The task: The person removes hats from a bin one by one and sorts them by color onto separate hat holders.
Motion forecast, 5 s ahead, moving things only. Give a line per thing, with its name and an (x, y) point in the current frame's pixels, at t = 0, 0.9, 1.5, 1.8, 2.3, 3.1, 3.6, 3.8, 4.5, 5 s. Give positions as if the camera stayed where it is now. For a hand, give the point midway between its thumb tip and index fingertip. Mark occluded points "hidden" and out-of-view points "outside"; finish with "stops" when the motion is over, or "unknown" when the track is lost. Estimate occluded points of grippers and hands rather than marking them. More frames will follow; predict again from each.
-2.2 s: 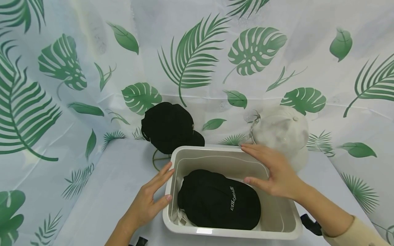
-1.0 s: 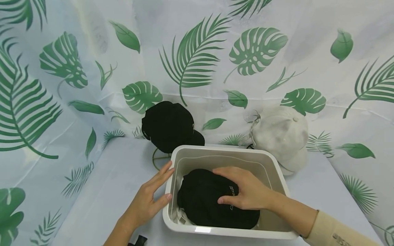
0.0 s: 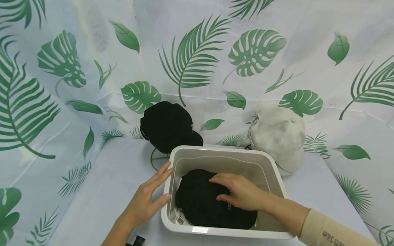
black baseball cap: (214, 200) (215, 200) (217, 198) (217, 198) (218, 195) (222, 192) (225, 186) (227, 183) (228, 172) (224, 160)
right hand: (219, 189) (225, 187) (229, 183) (230, 182) (234, 178) (240, 174) (247, 167) (249, 165) (253, 154) (250, 142)

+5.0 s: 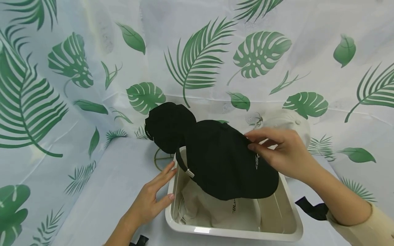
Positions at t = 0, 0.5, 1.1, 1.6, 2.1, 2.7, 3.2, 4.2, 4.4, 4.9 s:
black baseball cap: (229, 161) (221, 140) (206, 122) (194, 111) (186, 111) (179, 117) (177, 122) (174, 125) stops
right hand: (254, 144) (248, 125) (236, 105) (224, 95) (212, 95) (204, 101) (199, 106) (202, 115) (203, 112) (212, 108)

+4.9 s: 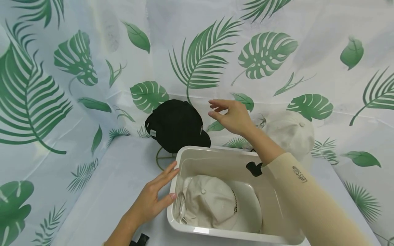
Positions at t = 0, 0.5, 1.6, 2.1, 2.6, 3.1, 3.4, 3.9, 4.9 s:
right hand: (216, 108) (228, 109) (251, 144) (251, 160) (241, 172) (231, 181) (228, 185) (225, 194) (231, 194)

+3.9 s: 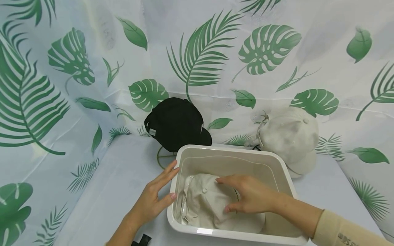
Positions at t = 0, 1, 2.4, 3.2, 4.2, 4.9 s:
off-white baseball cap: (219, 201) (219, 201) (222, 196) (227, 193) (236, 183) (247, 170)
right hand: (227, 194) (233, 193) (241, 180) (250, 177) (263, 166) (280, 156)

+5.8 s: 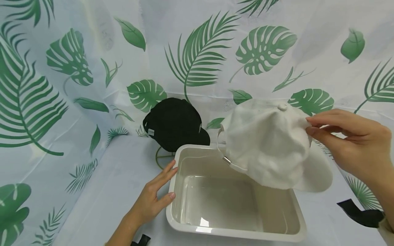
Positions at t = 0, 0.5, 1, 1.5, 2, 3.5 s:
off-white baseball cap: (273, 145) (293, 128) (308, 116) (314, 115) (309, 124) (292, 133)
right hand: (313, 125) (341, 101) (357, 90) (359, 94) (350, 108) (326, 131)

